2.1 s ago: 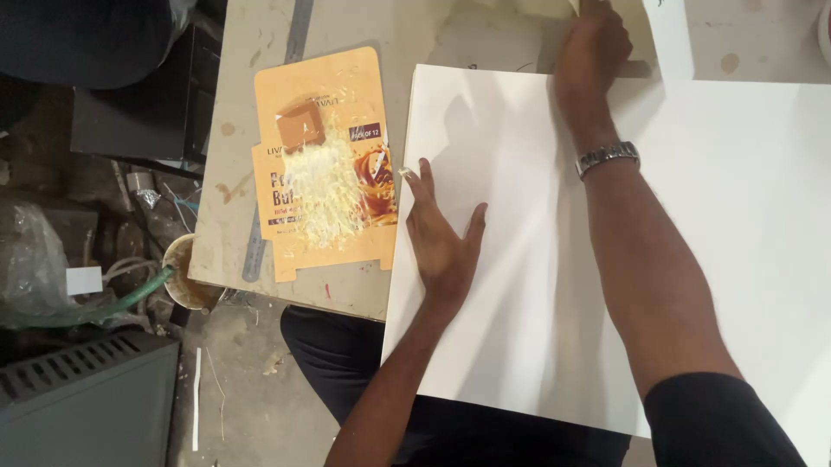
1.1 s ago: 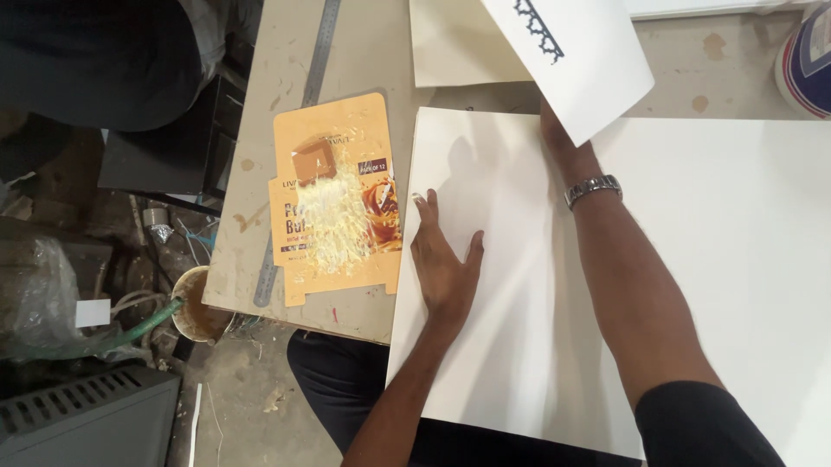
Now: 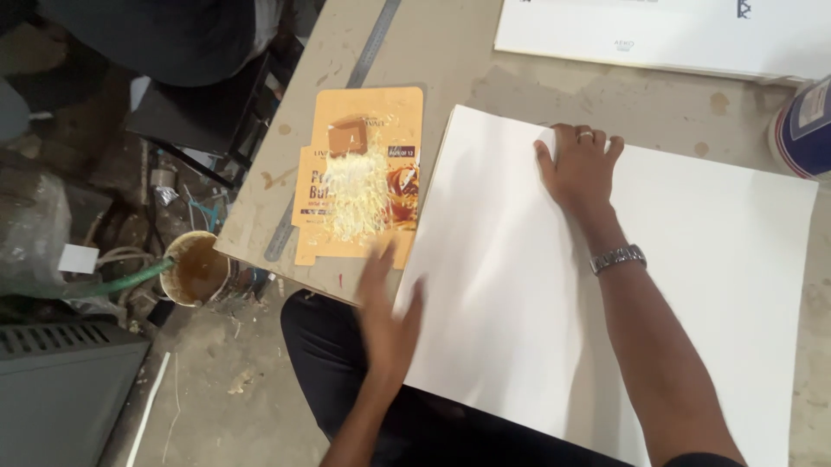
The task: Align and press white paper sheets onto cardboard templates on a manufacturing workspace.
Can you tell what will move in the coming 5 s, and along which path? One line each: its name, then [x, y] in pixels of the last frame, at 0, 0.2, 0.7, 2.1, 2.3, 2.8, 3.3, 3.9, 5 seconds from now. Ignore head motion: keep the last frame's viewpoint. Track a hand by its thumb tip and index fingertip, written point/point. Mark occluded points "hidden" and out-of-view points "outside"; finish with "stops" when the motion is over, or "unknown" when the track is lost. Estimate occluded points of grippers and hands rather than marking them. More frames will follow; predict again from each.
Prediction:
orange printed flat carton smeared with glue: [362, 178] [362, 178] [362, 178] [378, 168] [381, 168] [378, 170] [377, 171] [386, 165] [386, 165]
left hand: [418, 284]/[386, 248] [376, 348]/[320, 329] [393, 339]/[345, 321] [326, 241]/[328, 224] [311, 236]/[323, 228] [306, 241]/[308, 230] [303, 219]/[320, 219] [308, 223]/[319, 192] [346, 243]/[346, 226]
right hand: [540, 147]/[559, 128] [537, 151]/[556, 132] [541, 148]/[559, 132] [548, 151]/[538, 138] [555, 153]/[539, 142] [556, 155]/[541, 146] [556, 154]/[546, 147] stops

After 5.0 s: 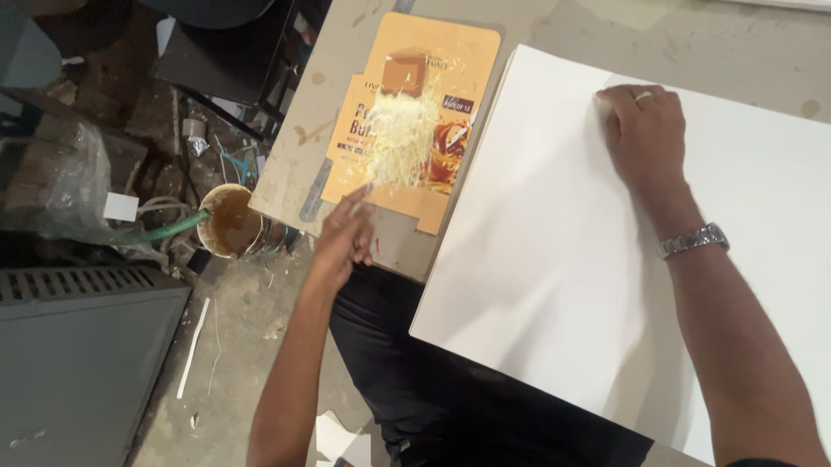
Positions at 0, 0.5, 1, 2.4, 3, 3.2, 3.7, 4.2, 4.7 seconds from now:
orange printed flat carton smeared with glue: [414, 119] [406, 132] [412, 133] [411, 133] [411, 132] [407, 131] [403, 138] [398, 146] [393, 144]
small brown square glue scraper: [404, 75] [404, 75] [399, 85] [396, 104] [377, 124] [380, 132] stops
left hand: [370, 207]/[371, 188] [378, 222]/[358, 209] [376, 101]/[355, 43] [370, 160]/[377, 124] [352, 147]/[315, 139] [362, 157]/[326, 152] [363, 188]/[304, 174] [348, 268]/[316, 270] [375, 263]/[345, 265]
right hand: [614, 110]/[604, 103] [617, 108]/[603, 100] [577, 85]/[605, 59] [477, 101]/[470, 79] [479, 101]/[470, 79] [476, 100]/[472, 79] [486, 106]/[475, 98] [488, 101]/[481, 85] [490, 103]/[481, 85]

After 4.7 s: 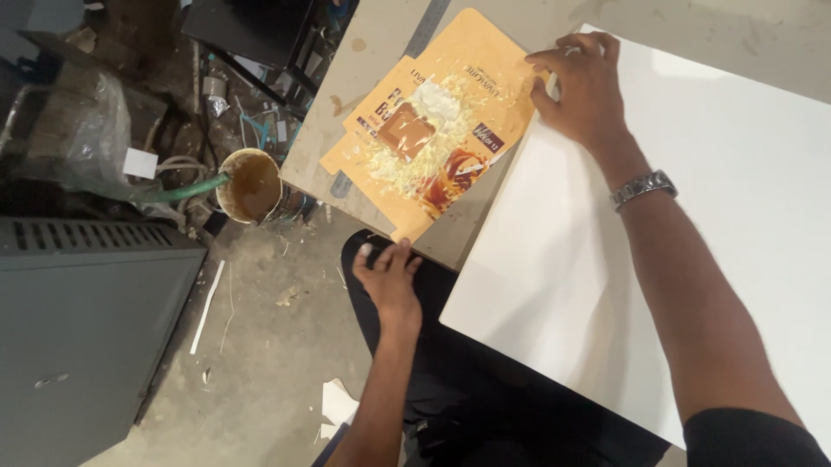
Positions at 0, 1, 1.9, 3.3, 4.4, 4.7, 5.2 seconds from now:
orange printed flat carton smeared with glue: [432, 126] [410, 154] [418, 135] stops
white paper sheet with printed underside: [670, 252] [670, 252] [694, 266] [688, 254] stops
left hand: [400, 248]/[368, 246] [353, 36]/outside [477, 279]/[450, 232] [471, 278]/[444, 232] [438, 183]/[432, 150] [434, 187]/[426, 164] [438, 185]/[466, 150]
right hand: [540, 87]/[533, 66] [549, 68]/[544, 61] [631, 106]/[637, 82] [669, 98]/[690, 84] [639, 130]/[654, 92] [638, 122]/[658, 90] [645, 130]/[667, 87]

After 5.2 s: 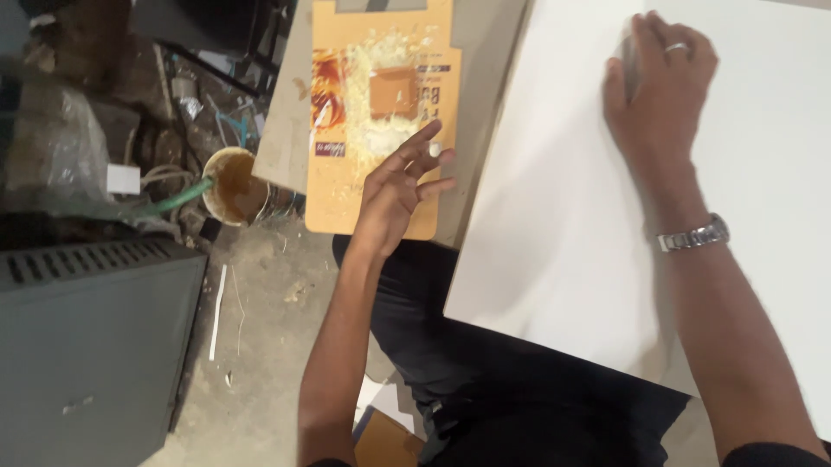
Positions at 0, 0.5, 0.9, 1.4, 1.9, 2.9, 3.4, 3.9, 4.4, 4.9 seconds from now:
left hand: [412, 188]/[433, 145] [524, 32]/outside [538, 17]/outside [528, 38]/[543, 19] [531, 37]/[543, 21] [510, 102]/[529, 90] [485, 207]/[498, 198] [458, 306]/[467, 306] [445, 323]/[463, 314] [503, 68]/[545, 16]
right hand: [627, 79]/[643, 26] [627, 81]/[646, 44] [624, 82]/[647, 46] [626, 83]/[646, 49] [629, 84]/[649, 47] [632, 82]/[651, 46] [634, 86]/[648, 51] [636, 88]/[651, 82] [632, 83]/[648, 55] [632, 70]/[650, 33]

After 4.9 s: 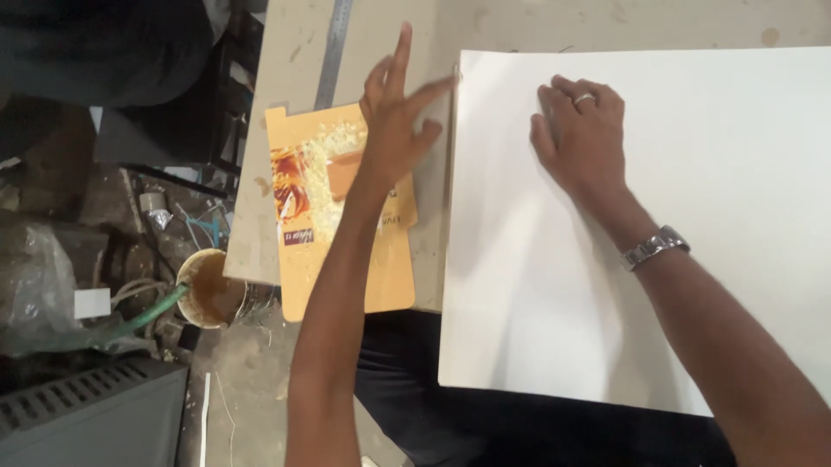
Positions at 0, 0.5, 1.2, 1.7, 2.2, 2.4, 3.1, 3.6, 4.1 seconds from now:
white paper sheet with printed underside: [652, 230] [652, 230] [652, 230] [652, 230] [636, 217] [645, 235] [661, 173] [603, 51] [582, 7]
left hand: [430, 134]/[455, 90] [430, 103]/[463, 85] [431, 184]/[455, 180] [429, 367]/[442, 363] [522, 407]/[521, 338] [516, 370]/[532, 326] [419, 402]/[339, 428] [383, 348]/[314, 334] [369, 262]/[346, 236]
right hand: [538, 122]/[545, 91] [538, 130]/[547, 95] [539, 130]/[546, 95] [554, 125]/[555, 94] [543, 149]/[544, 119] [552, 291]/[555, 231] [575, 309]/[555, 265] [555, 131]/[532, 97] [608, 44]/[593, 25]

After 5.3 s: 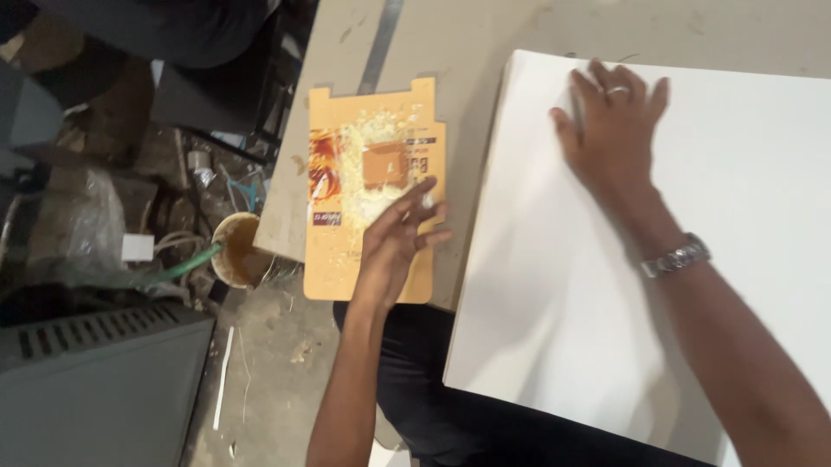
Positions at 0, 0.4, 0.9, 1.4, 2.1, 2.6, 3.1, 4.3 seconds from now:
left hand: [411, 224]/[423, 193] [495, 95]/[509, 68] [500, 89]/[515, 68] [505, 88]/[522, 61] [473, 215]/[487, 207] [449, 362]/[454, 360] [433, 356]/[453, 355] [441, 224]/[454, 192]
right hand: [557, 117]/[579, 76] [554, 123]/[577, 83] [553, 125]/[578, 83] [557, 125]/[582, 85] [564, 114]/[587, 76] [576, 119]/[595, 107] unknown

